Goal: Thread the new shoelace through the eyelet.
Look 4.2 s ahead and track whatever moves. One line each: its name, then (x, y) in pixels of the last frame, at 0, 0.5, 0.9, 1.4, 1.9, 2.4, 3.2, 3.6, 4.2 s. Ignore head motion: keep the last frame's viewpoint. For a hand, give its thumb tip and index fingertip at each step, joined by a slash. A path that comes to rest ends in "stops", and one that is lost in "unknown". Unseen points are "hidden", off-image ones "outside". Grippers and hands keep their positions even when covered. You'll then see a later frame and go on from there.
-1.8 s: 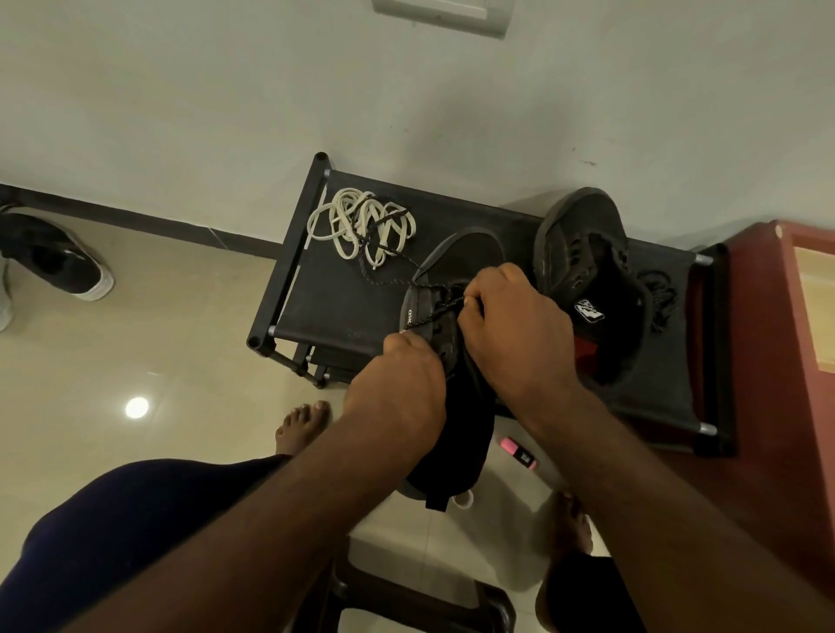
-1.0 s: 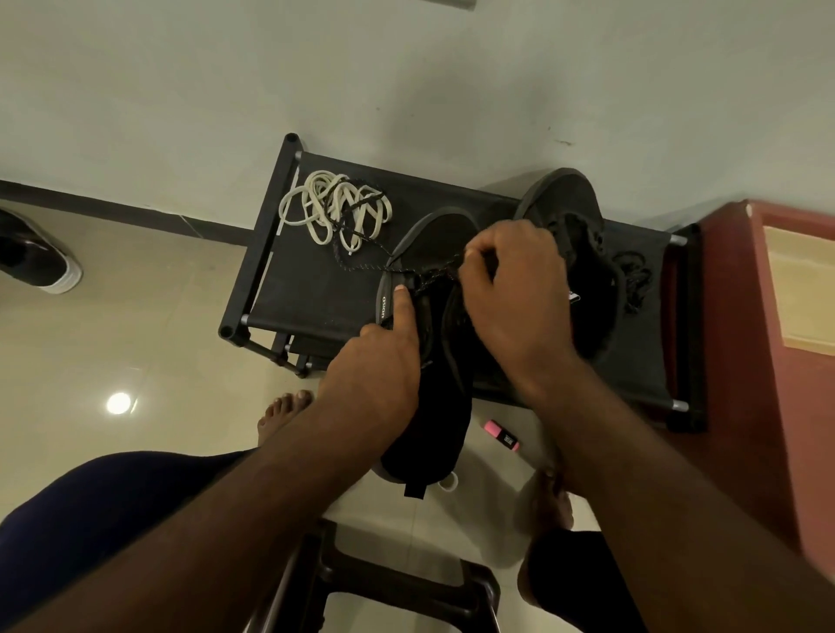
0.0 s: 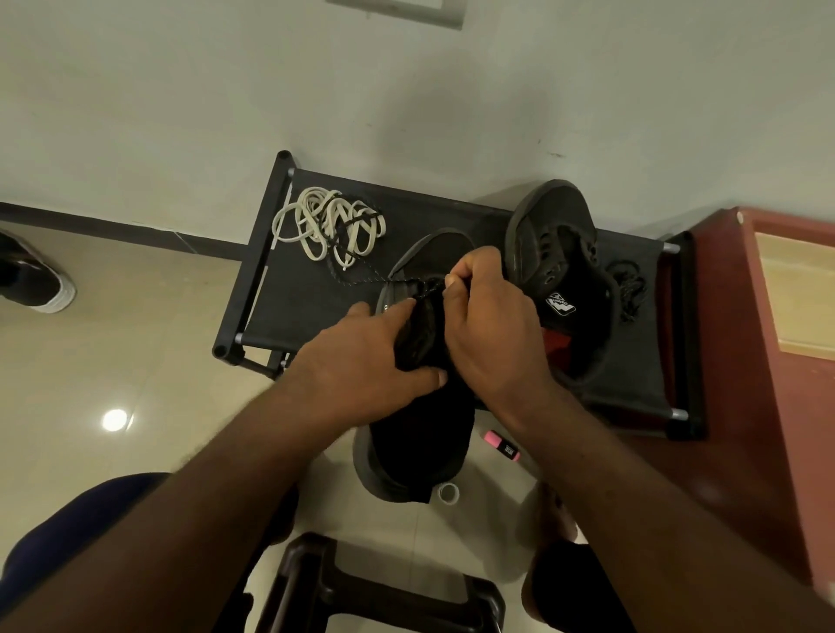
black speckled shoelace: (420, 283) (429, 287) (432, 289) (459, 271) (427, 298) (439, 280) (428, 307) (436, 274) (421, 300)
left hand: (444, 367)/(422, 299) (436, 325)/(407, 299) (442, 322)/(409, 301) (441, 327)/(409, 302) (440, 323)/(409, 301) (441, 332)/(408, 290) stops
right hand: (450, 276)/(454, 280) (465, 257)/(467, 264) (431, 287)/(431, 262) (499, 223)/(477, 241) (434, 303)/(431, 283) (473, 243)/(472, 258) (439, 300)/(431, 296) (475, 236)/(460, 244) (426, 299)/(426, 295)

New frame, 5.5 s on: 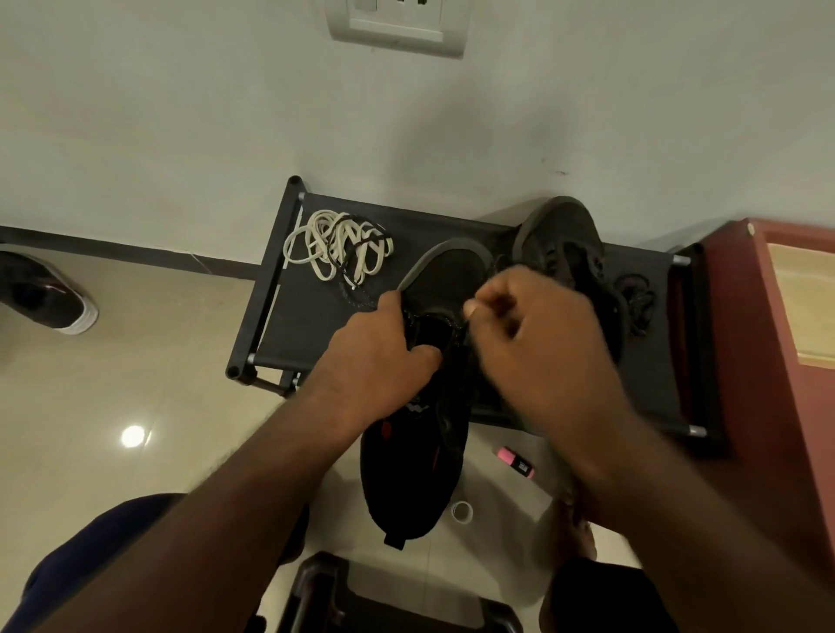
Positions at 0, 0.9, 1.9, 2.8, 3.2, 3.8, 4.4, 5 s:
black speckled shoelace: (454, 326) (444, 348) (458, 329) (465, 315) (450, 311) (454, 332) (459, 328) (466, 317)
left hand: (435, 344)/(412, 303) (431, 378)/(425, 386) (447, 318)/(454, 311) (448, 305)/(470, 287) (450, 266)/(453, 278) (454, 310)/(454, 306) (446, 324)/(468, 320) (464, 315)/(481, 298)
right hand: (465, 313)/(470, 296) (427, 392)/(458, 302) (436, 398)/(452, 370) (440, 390)/(453, 363) (435, 394)/(447, 363) (433, 394)/(443, 358) (433, 386)/(441, 336) (427, 395)/(438, 357)

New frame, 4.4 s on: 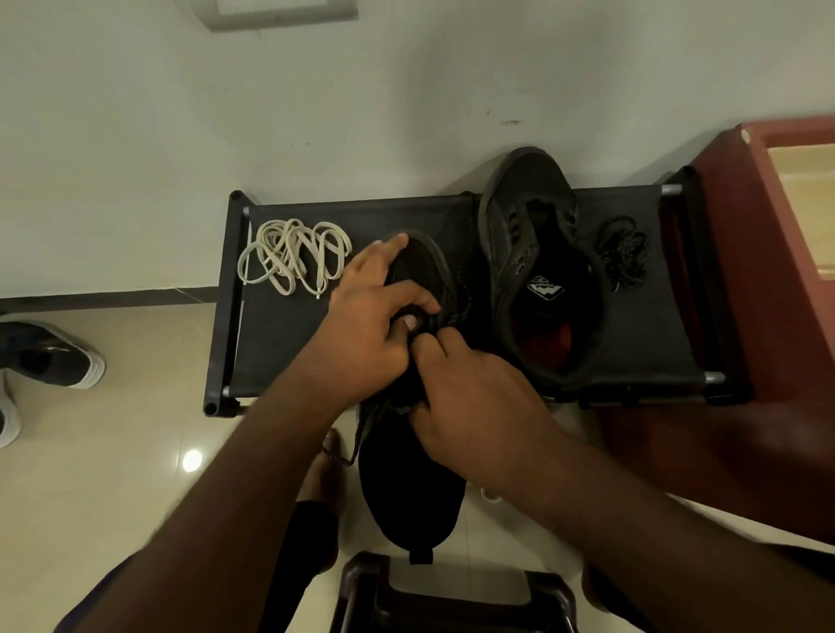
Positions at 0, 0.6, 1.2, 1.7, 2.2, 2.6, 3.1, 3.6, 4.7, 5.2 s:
black speckled shoelace: (425, 321) (428, 309) (416, 313) (405, 301) (425, 304) (431, 305) (407, 292) (409, 298) (379, 299) (367, 352)
left hand: (409, 320)/(434, 310) (424, 308)/(440, 284) (417, 305)/(430, 280) (390, 256)/(399, 267) (409, 316)/(429, 291) (438, 312)/(437, 303) (377, 236)/(379, 238) (428, 302)/(420, 299) (371, 250)/(373, 215) (384, 323)/(365, 325)
right hand: (404, 391)/(406, 335) (399, 401)/(406, 357) (400, 394)/(410, 348) (396, 395)/(410, 358) (398, 393)/(406, 349) (401, 395)/(411, 338) (396, 396)/(403, 353) stops

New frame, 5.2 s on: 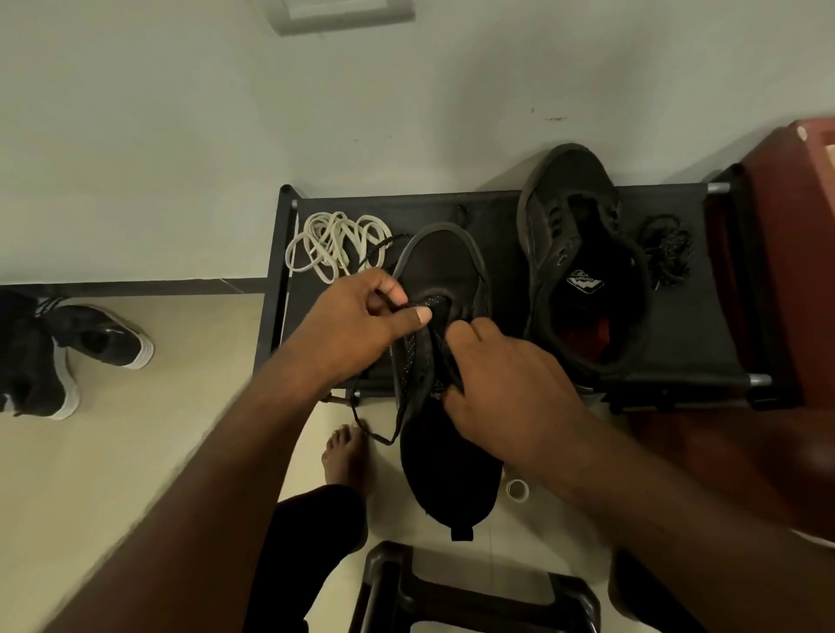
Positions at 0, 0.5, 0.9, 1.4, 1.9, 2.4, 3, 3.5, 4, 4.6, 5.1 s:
black speckled shoelace: (410, 337) (424, 354) (410, 356) (417, 352) (408, 346) (407, 352) (403, 330) (396, 318) (394, 300) (391, 299) (385, 304)
left hand: (427, 309)/(408, 311) (486, 345)/(497, 365) (421, 292)/(401, 310) (437, 277)/(428, 293) (427, 271)/(422, 286) (421, 306)/(419, 303) (405, 266)/(403, 281) (389, 242)/(394, 260) (372, 220)/(384, 244) (379, 231)/(386, 251) (368, 229)/(377, 246)

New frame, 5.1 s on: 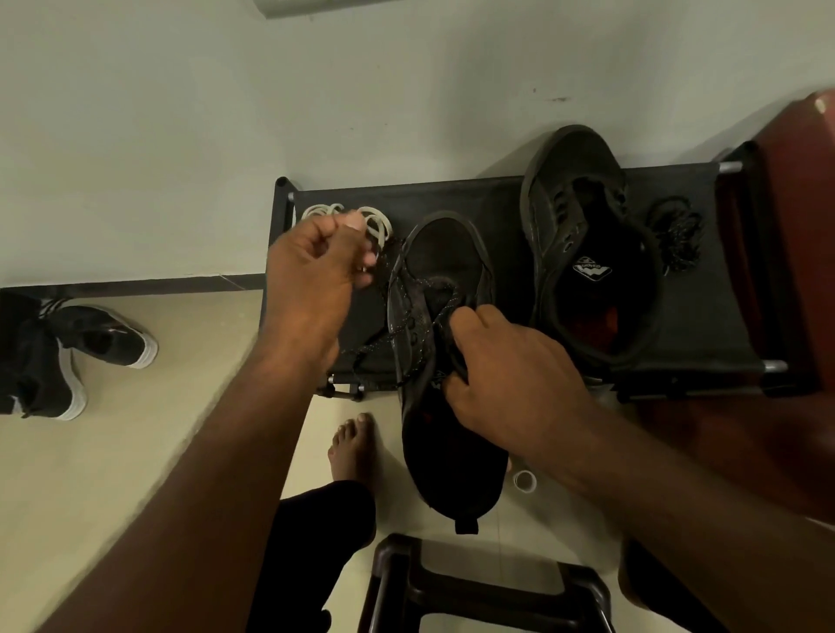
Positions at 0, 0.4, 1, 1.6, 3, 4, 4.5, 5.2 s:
black sneaker: (447, 363) (448, 362) (447, 362) (449, 345) (460, 368) (460, 368) (471, 357) (467, 348)
black speckled shoelace: (385, 298) (377, 281) (363, 282) (339, 296) (465, 253) (510, 253) (545, 248) (511, 199)
left hand: (366, 220)/(375, 238) (338, 204)/(351, 216) (302, 220)/(322, 235) (423, 355)/(400, 382) (503, 325)/(507, 337) (482, 264)/(493, 214) (486, 251)/(510, 231) (465, 249)/(478, 246)
right hand: (435, 361)/(444, 330) (434, 362)/(449, 337) (435, 357)/(445, 330) (478, 281)/(489, 278) (470, 192)/(436, 196) (513, 206)/(509, 271) (564, 169)/(537, 198) (483, 214)/(507, 260)

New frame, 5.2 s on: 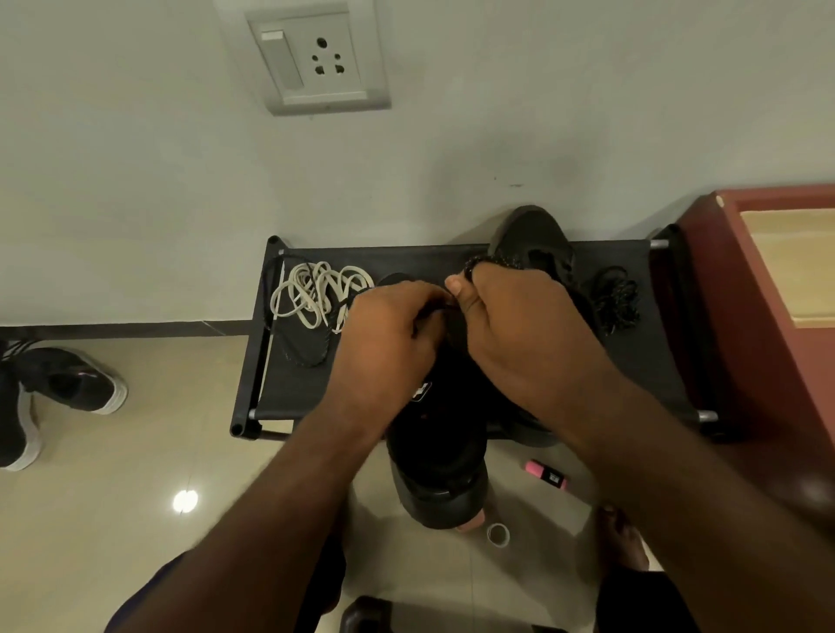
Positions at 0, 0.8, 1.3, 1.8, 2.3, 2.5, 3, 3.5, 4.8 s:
black sneaker: (433, 395) (438, 407) (429, 408) (424, 412) (430, 408) (425, 410) (429, 405) (431, 400) (436, 385)
black speckled shoelace: (470, 270) (454, 283) (496, 436) (484, 380) (469, 366) (443, 362) (452, 354) (511, 372) (630, 367)
left hand: (433, 308)/(445, 306) (486, 387)/(466, 314) (474, 379)/(444, 310) (462, 391)/(431, 310) (461, 386)/(431, 311) (462, 388)/(434, 316) (460, 375)/(431, 310) (408, 309)/(413, 287) (599, 336)/(610, 367)
right hand: (446, 281)/(467, 320) (421, 307)/(404, 282) (399, 358)/(445, 464) (457, 403)/(544, 438) (456, 349)/(495, 356) (393, 283)/(382, 333) (451, 327)/(479, 341) (490, 300)/(480, 354) (610, 284)/(633, 372)

